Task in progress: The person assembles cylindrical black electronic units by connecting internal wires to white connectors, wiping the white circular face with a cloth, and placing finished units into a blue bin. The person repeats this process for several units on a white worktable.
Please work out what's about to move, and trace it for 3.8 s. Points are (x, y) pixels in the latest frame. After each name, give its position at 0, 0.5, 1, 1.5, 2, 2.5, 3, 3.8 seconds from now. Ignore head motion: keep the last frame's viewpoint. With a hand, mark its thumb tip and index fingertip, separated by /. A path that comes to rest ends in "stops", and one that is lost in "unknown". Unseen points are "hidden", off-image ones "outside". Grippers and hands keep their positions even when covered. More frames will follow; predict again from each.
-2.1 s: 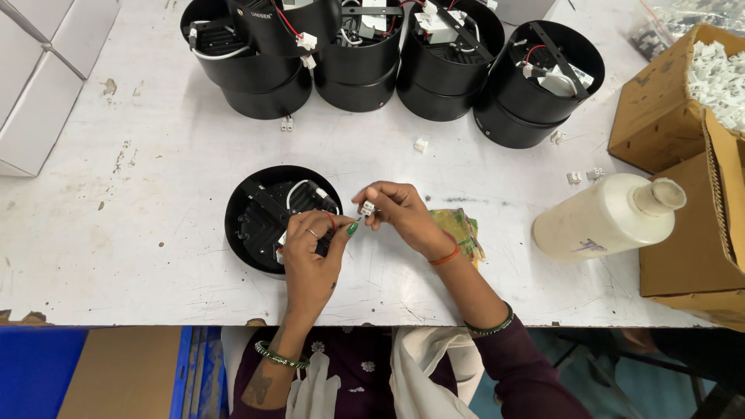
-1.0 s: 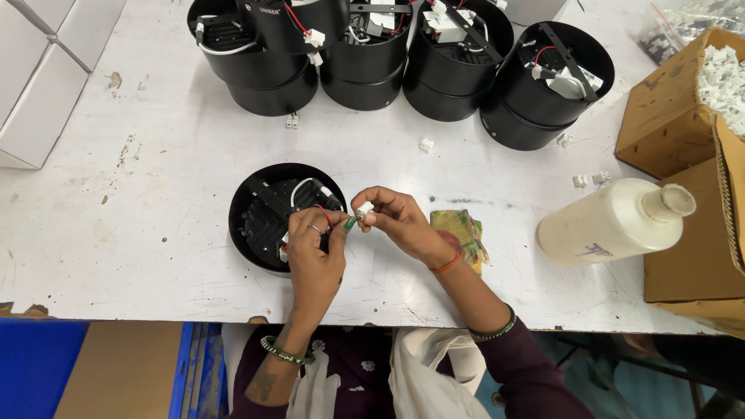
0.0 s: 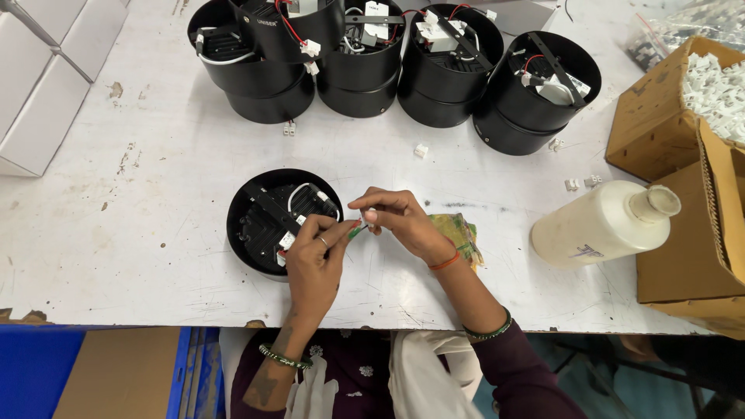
black cylindrical light unit: (284, 225) (284, 225) (284, 225) (284, 225) (284, 225) (284, 225) (287, 226) outside
left hand: (350, 232)/(354, 219) (354, 231)/(353, 222) (342, 224)/(346, 215) (342, 226)/(347, 216) (343, 230)/(348, 220) (322, 231)/(329, 210) (268, 223)/(291, 209) outside
right hand: (366, 216)/(354, 212) (363, 220)/(361, 220) (368, 211)/(356, 204) (369, 219)/(360, 214) (365, 224)/(358, 222) (386, 182)/(380, 172) (392, 192)/(390, 177) (386, 195)/(385, 182)

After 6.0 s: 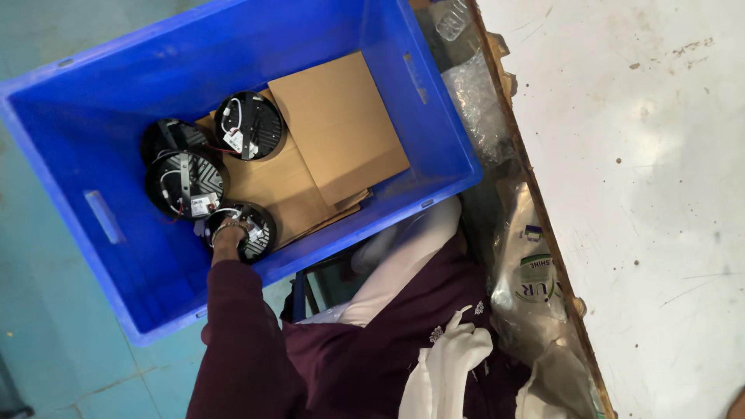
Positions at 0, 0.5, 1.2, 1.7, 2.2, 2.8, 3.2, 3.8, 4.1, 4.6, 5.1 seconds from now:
black cylindrical light unit: (241, 232) (250, 225) (496, 189) (723, 341) (709, 343) (711, 346) (726, 353) stops
small white wire connector: hidden hidden hidden hidden hidden outside outside (738, 358) (718, 358) (735, 370) (721, 362)
left hand: (264, 217)/(233, 215) (276, 218)/(241, 207) (508, 196)/(481, 178) (672, 334)/(660, 307) (686, 303)/(683, 285) (683, 316)/(685, 305) (697, 332)/(694, 328) (705, 335)/(711, 333) (694, 339)/(703, 336) (669, 330)/(674, 326) (667, 322)/(676, 318)

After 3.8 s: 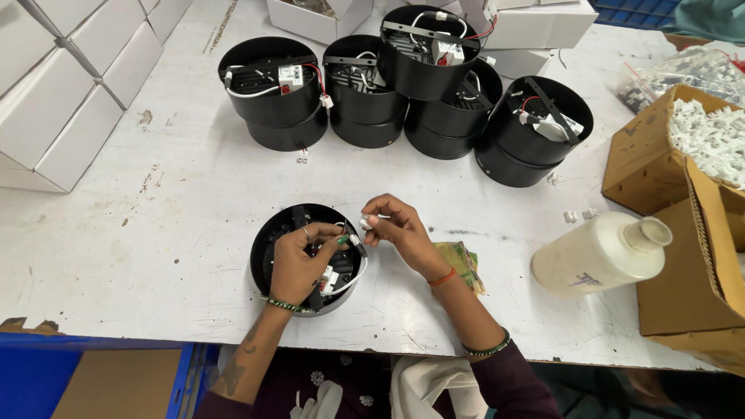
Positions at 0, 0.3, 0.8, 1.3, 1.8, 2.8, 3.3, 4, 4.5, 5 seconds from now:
small white wire connector: (367, 222) (355, 238) (353, 240) (357, 239) (361, 238) hidden hidden (362, 218) (366, 233) (362, 236)
left hand: (338, 238)/(342, 231) (342, 244)/(344, 236) (334, 255)/(337, 247) (331, 252)/(336, 242) (338, 246)/(341, 237) (330, 251)/(330, 245) (334, 247)/(335, 242) (344, 242)/(345, 235) (347, 243)/(346, 237) (341, 244)/(345, 242)
right hand: (370, 219)/(364, 216) (356, 239)/(351, 234) (347, 246)/(345, 241) (347, 245)/(350, 244) (363, 228)/(355, 226) (588, 54)/(571, 48) (520, 101)/(518, 96) (361, 215)/(356, 213) (369, 238)/(359, 225) (363, 244)/(353, 231)

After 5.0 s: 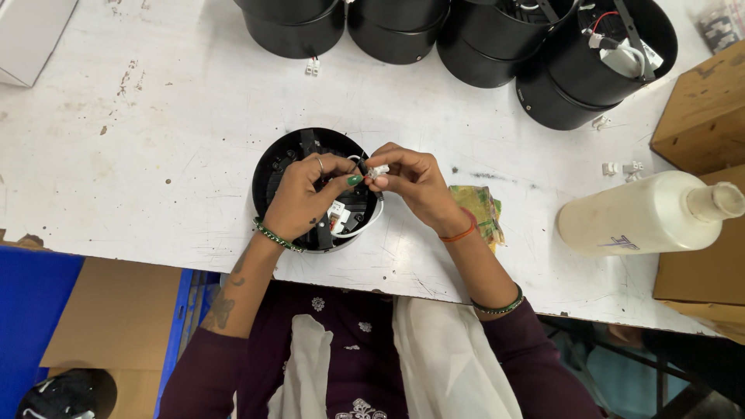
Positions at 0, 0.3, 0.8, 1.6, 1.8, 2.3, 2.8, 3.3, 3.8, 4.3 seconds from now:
small white wire connector: (377, 172) (376, 173) (372, 172) (375, 164) (376, 165) (376, 165) (379, 167) (377, 166) (358, 142) (355, 135)
left hand: (353, 180)/(357, 176) (356, 179)/(356, 179) (359, 179)/(357, 179) (356, 171)/(357, 164) (354, 171)/(359, 161) (349, 166)/(355, 162) (353, 171)/(355, 172) (355, 173)/(355, 171) (340, 162)/(340, 151) (354, 164)/(355, 145)
right hand: (377, 181)/(367, 166) (376, 182)/(371, 165) (371, 181)/(373, 163) (383, 165)/(374, 155) (383, 165)/(374, 157) (385, 164)/(374, 157) (379, 171)/(373, 163) (373, 170)/(369, 163) (403, 147)/(399, 134) (332, 268)/(313, 231)

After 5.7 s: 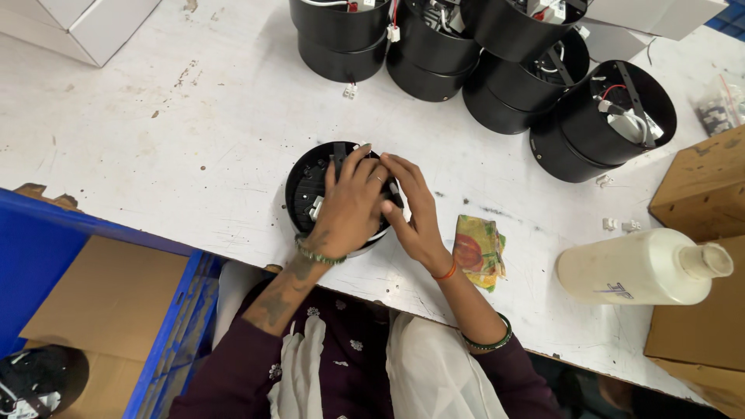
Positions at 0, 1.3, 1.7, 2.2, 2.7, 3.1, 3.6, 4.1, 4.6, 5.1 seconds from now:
black cylindrical light unit: (341, 198) (341, 198) (341, 198) (341, 198) (341, 198) (341, 198) (341, 198) (338, 202) (361, 208) (345, 226)
green, yellow and red cloth: (478, 250) (478, 250) (478, 250) (478, 250) (478, 250) (478, 250) (478, 250) (472, 249) (471, 251) (493, 241)
left hand: (379, 200)/(383, 168) (376, 189)/(379, 181) (374, 187)/(379, 178) (368, 182)/(381, 173) (356, 176)/(378, 168) (355, 173)/(378, 164) (317, 208)/(346, 188) (325, 234)/(347, 202) (355, 224)/(347, 201) (328, 181)/(332, 216)
right hand: (381, 204)/(383, 159) (363, 211)/(368, 173) (354, 217)/(366, 173) (334, 247)/(364, 173) (339, 241)/(360, 174) (376, 208)/(374, 170) (515, 176)/(516, 162) (469, 247)/(496, 232) (474, 248)/(489, 247) (493, 243)/(503, 252)

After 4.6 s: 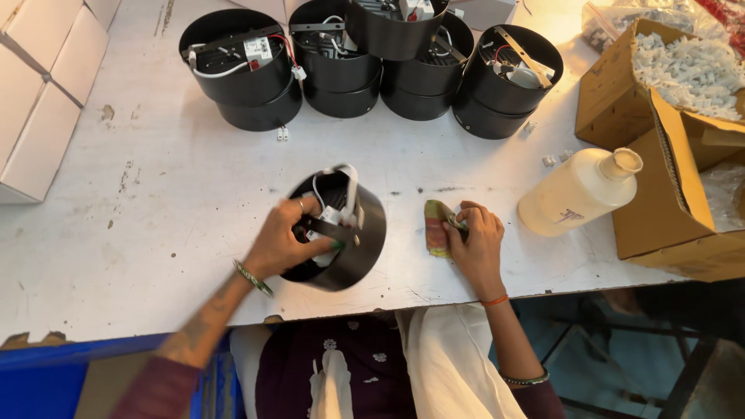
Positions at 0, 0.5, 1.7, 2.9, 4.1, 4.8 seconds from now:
black cylindrical light unit: (333, 229) (326, 251) (351, 278) (305, 308) (312, 303) (252, 161)
green, yellow and red cloth: (443, 228) (454, 213) (357, 303) (364, 315) (344, 265) (400, 185)
left hand: (333, 245)/(319, 228) (296, 217)/(312, 246) (320, 260)/(324, 288) (293, 280)/(303, 298) (310, 276)/(331, 285) (238, 130)/(240, 151)
right hand: (447, 224)/(459, 218) (458, 214)/(469, 218) (356, 345)/(332, 307) (372, 271)/(336, 292) (330, 366)/(322, 267) (407, 186)/(393, 176)

